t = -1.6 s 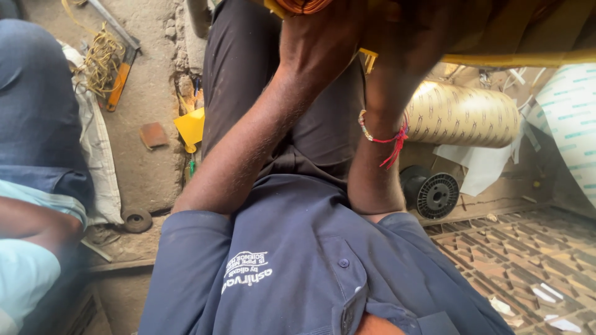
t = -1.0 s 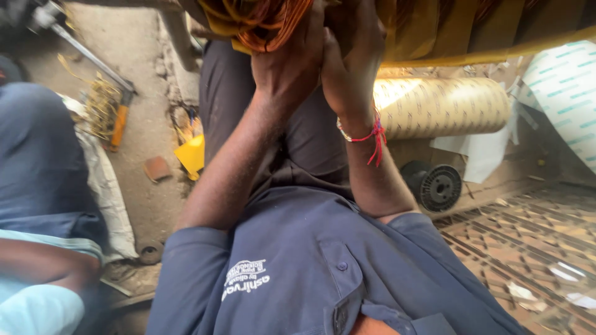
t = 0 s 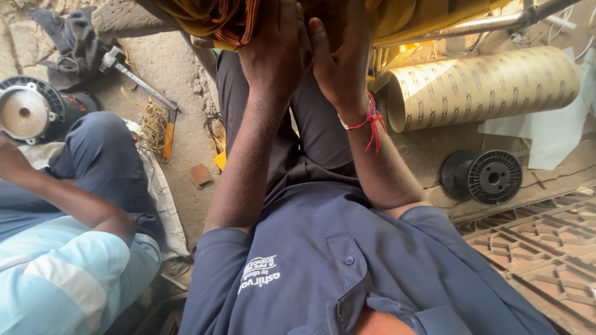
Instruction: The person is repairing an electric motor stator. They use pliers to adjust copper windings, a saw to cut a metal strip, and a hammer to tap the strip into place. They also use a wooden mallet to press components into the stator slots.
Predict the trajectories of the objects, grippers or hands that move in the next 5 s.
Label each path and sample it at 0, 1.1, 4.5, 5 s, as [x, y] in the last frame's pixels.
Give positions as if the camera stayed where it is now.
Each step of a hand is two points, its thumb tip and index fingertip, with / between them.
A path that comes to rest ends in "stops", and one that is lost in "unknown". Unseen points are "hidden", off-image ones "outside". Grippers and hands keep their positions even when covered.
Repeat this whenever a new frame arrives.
left hand: [297, 12]/outside [310, 20]/[292, 8] unknown
right hand: [314, 18]/outside [323, 24]/[335, 23] [323, 29]/[342, 5] [344, 27]/[357, 17]

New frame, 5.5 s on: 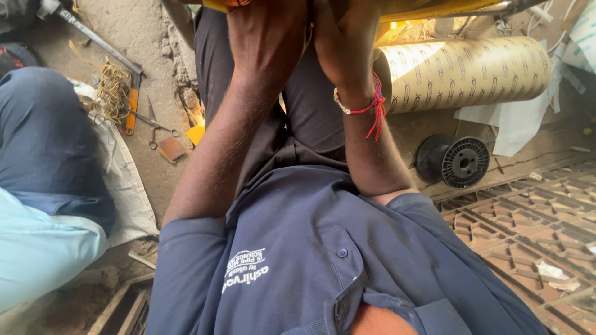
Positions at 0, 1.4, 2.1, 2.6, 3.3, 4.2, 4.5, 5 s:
copper winding bundle: [237, 3] outside outside outside outside outside outside outside
left hand: [302, 7]/outside outside outside [302, 13]/outside [299, 7]/outside outside [292, 1]/outside [304, 5]/outside
right hand: outside outside outside [321, 27]/outside [312, 18]/outside outside [302, 2]/outside [331, 1]/outside

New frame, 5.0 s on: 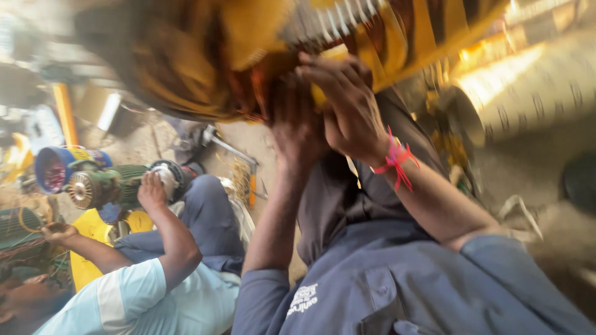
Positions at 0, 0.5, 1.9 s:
copper winding bundle: [253, 86] [266, 75] [258, 82]
right hand: [326, 105]/[305, 71] [275, 108]/[268, 89] [278, 116]/[276, 93]

